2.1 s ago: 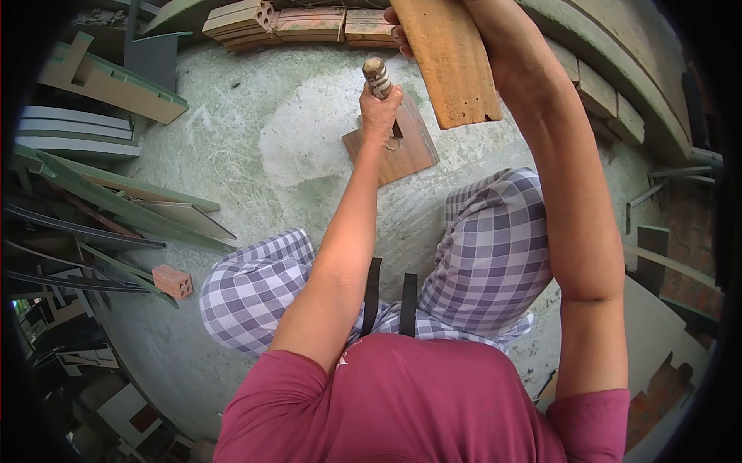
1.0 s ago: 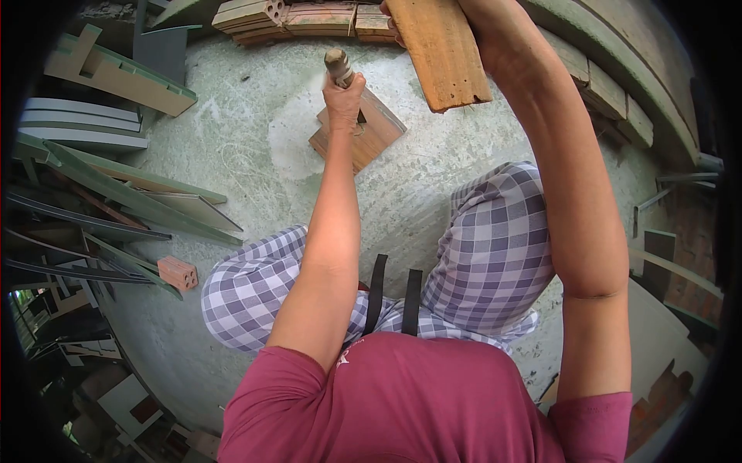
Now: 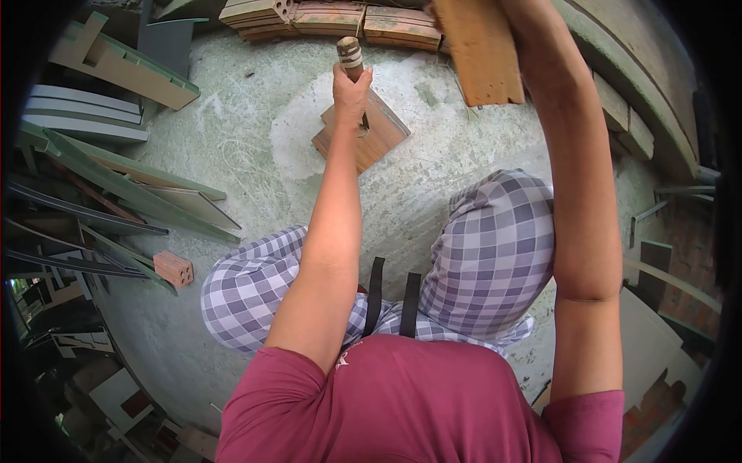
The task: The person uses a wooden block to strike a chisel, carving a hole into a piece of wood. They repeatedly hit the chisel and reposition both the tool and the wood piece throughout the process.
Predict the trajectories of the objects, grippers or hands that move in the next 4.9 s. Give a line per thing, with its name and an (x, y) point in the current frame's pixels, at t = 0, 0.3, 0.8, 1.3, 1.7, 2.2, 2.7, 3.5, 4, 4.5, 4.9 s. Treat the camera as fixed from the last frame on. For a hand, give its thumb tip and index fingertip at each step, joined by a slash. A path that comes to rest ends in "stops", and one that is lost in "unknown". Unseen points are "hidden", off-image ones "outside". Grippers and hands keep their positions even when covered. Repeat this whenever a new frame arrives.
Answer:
wood-handled chisel: (356, 79) (371, 88) (386, 95) (389, 99) (365, 89) (299, 88) (299, 96) (361, 63) (394, 90) (392, 88) (389, 82)
long wooden block: (475, 25) outside (493, 10) (458, 70) (501, 95) (439, 178) (440, 165) (459, 136) (461, 130) (463, 126) (505, 77)
notched wooden board with a round cut: (362, 131) (362, 131) (362, 131) (362, 131) (362, 131) (358, 136) (355, 126) (344, 117) (325, 130) stops
left hand: (372, 70)/(355, 65) (390, 78)/(371, 69) (403, 88)/(389, 76) (409, 94)/(396, 82) (379, 80)/(365, 72) (312, 79)/(298, 77) (308, 85)/(297, 85) (379, 53)/(363, 50) (422, 79)/(405, 74) (416, 77)/(400, 69) (414, 70)/(399, 63)
right hand: outside (545, 13)/outside (499, 52)/(491, 37) (469, 105)/(475, 79) (505, 130)/(512, 107) (481, 165)/(487, 136) (454, 178)/(455, 150) (464, 156)/(472, 132) (470, 155)/(477, 132) (472, 152)/(481, 130) (501, 117)/(515, 92)

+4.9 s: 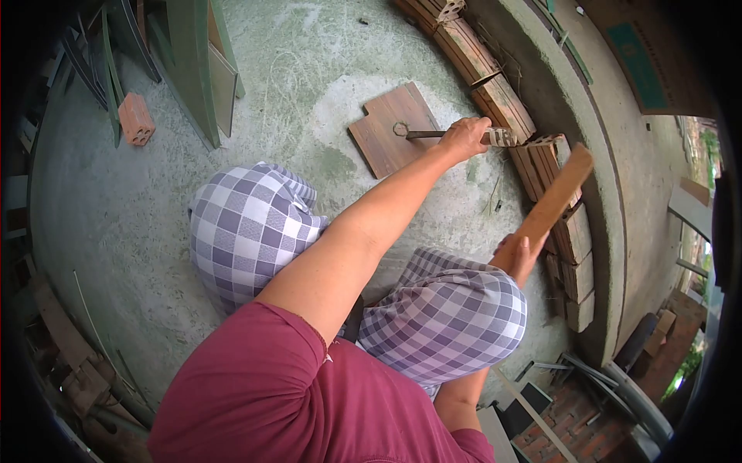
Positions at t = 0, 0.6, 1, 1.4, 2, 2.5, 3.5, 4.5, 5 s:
wood-handled chisel: (461, 135) (451, 131) (439, 133) (435, 114) (354, 77) (397, 90) (428, 92) (429, 105) (431, 106)
long wooden block: (545, 214) (556, 201) (505, 199) (498, 211) (491, 216) (498, 219) (504, 211) (517, 88) (529, 76)
notched wooden board with a round cut: (398, 130) (398, 130) (398, 130) (398, 130) (385, 125) (428, 148) (458, 170) stops
left hand: (487, 146)/(482, 131) (471, 144)/(472, 129) (457, 144)/(459, 132) (460, 116)/(453, 100) (370, 71)/(357, 62) (417, 80)/(408, 77) (445, 87)/(424, 73) (446, 96)/(429, 79) (447, 98)/(429, 81)
right hand: (521, 238)/(539, 226) (527, 227)/(553, 209) (497, 226)/(516, 204) (484, 246)/(507, 227) (480, 247)/(498, 231) (483, 250)/(503, 233) (493, 243)/(513, 221) (508, 71)/(498, 47) (542, 8)/outside

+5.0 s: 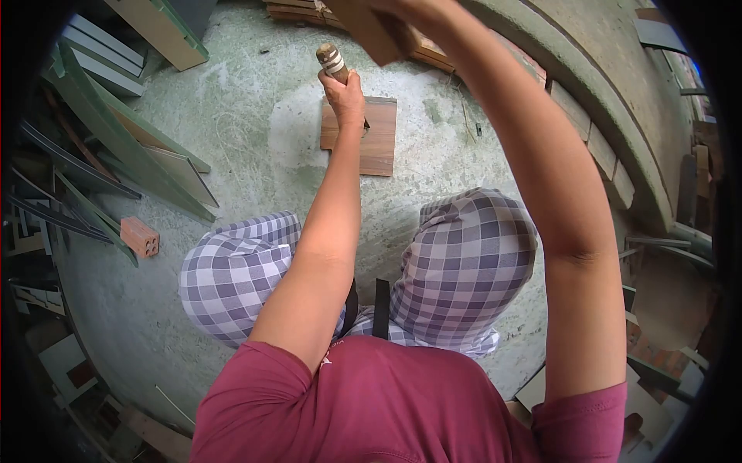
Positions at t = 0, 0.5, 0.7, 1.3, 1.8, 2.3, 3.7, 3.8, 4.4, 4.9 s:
wood-handled chisel: (345, 86) (349, 87) (351, 94) (357, 99) (365, 129) (328, 103) (348, 108) (352, 111) (350, 116) (321, 127)
long wooden block: (362, 16) (387, 23) (368, 58) (379, 65) (366, 57) (400, 68) (372, 69) (375, 82) (369, 85) (383, 78)
left hand: (353, 71)/(331, 67) (358, 74)/(337, 69) (360, 77)/(340, 71) (365, 80)/(345, 73) (355, 63)/(357, 68) (329, 78)/(315, 82) (354, 89)/(335, 84) (356, 92)/(337, 85) (357, 91)/(336, 87) (313, 107)/(301, 113)
right hand: outside outside (348, 56)/(357, 23) (368, 71)/(376, 33) outside (379, 15)/outside (367, 71)/(367, 34) (370, 90)/(360, 47) (363, 98)/(363, 50) (375, 89)/(379, 45)

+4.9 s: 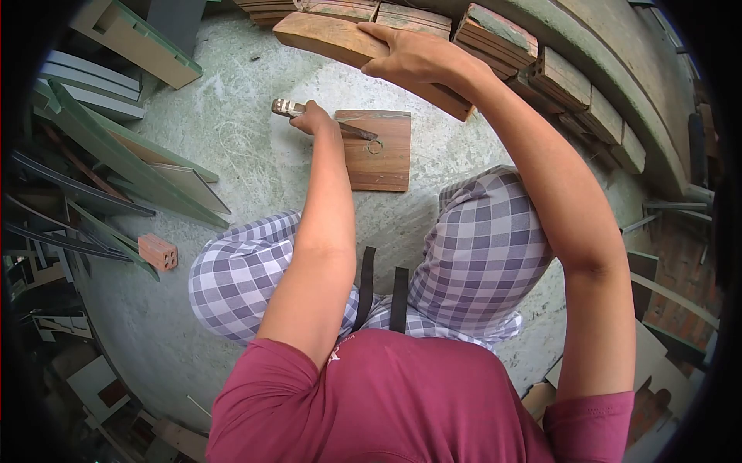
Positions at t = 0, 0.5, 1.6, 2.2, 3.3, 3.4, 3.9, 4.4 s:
wood-handled chisel: (323, 120) (324, 120) (342, 123) (329, 131) (351, 88) (352, 89) (376, 95) (365, 97)
long wooden block: (376, 58) (369, 56) (337, 92) (330, 54) (354, 33) (350, 32) (353, 68) (359, 75)
left hand: (313, 101)/(301, 110) (313, 100)/(299, 108) (336, 94)/(316, 102) (317, 109)/(309, 119) (351, 70)/(324, 74) (355, 70)/(329, 74) (380, 73)/(354, 71) (368, 77)/(347, 74)
right hand: (369, 70)/(366, 27) (361, 69)/(355, 23) (341, 107)/(315, 67) (333, 78)/(320, 23) (345, 48)/outside (351, 48)/outside (353, 90)/(334, 39) (357, 87)/(331, 44)

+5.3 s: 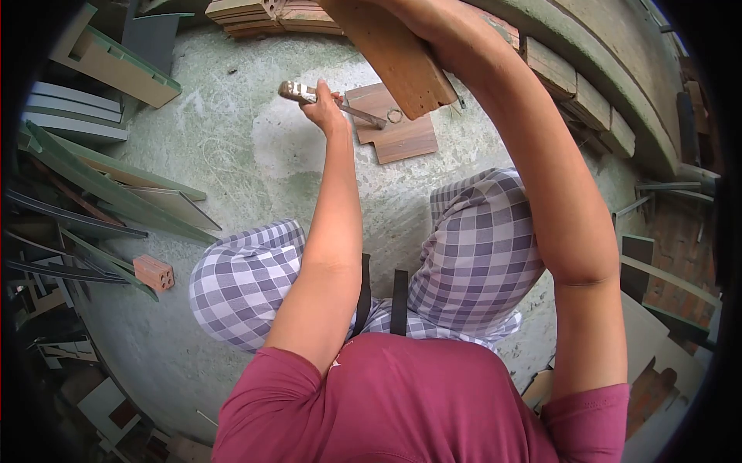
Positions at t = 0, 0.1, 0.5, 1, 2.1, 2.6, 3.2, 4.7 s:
wood-handled chisel: (332, 106) (340, 98) (418, 89) (458, 133) (449, 123) (441, 110) (446, 113) (432, 98)
long wooden block: (383, 37) (392, 34) (466, 33) (601, 76) (599, 116) (602, 121) (597, 124) (510, 127)
left hand: (323, 79)/(311, 90) (335, 65)/(318, 77) (444, 90)/(428, 76) (481, 153)/(483, 141) (473, 134)/(476, 119) (468, 116)/(465, 101) (471, 124)/(472, 107) (462, 109)/(458, 89)
right hand: outside outside outside (589, 108)/(603, 86) (585, 156)/(610, 130) (575, 168)/(603, 142) (543, 177)/(576, 145) (544, 199)/(559, 176)

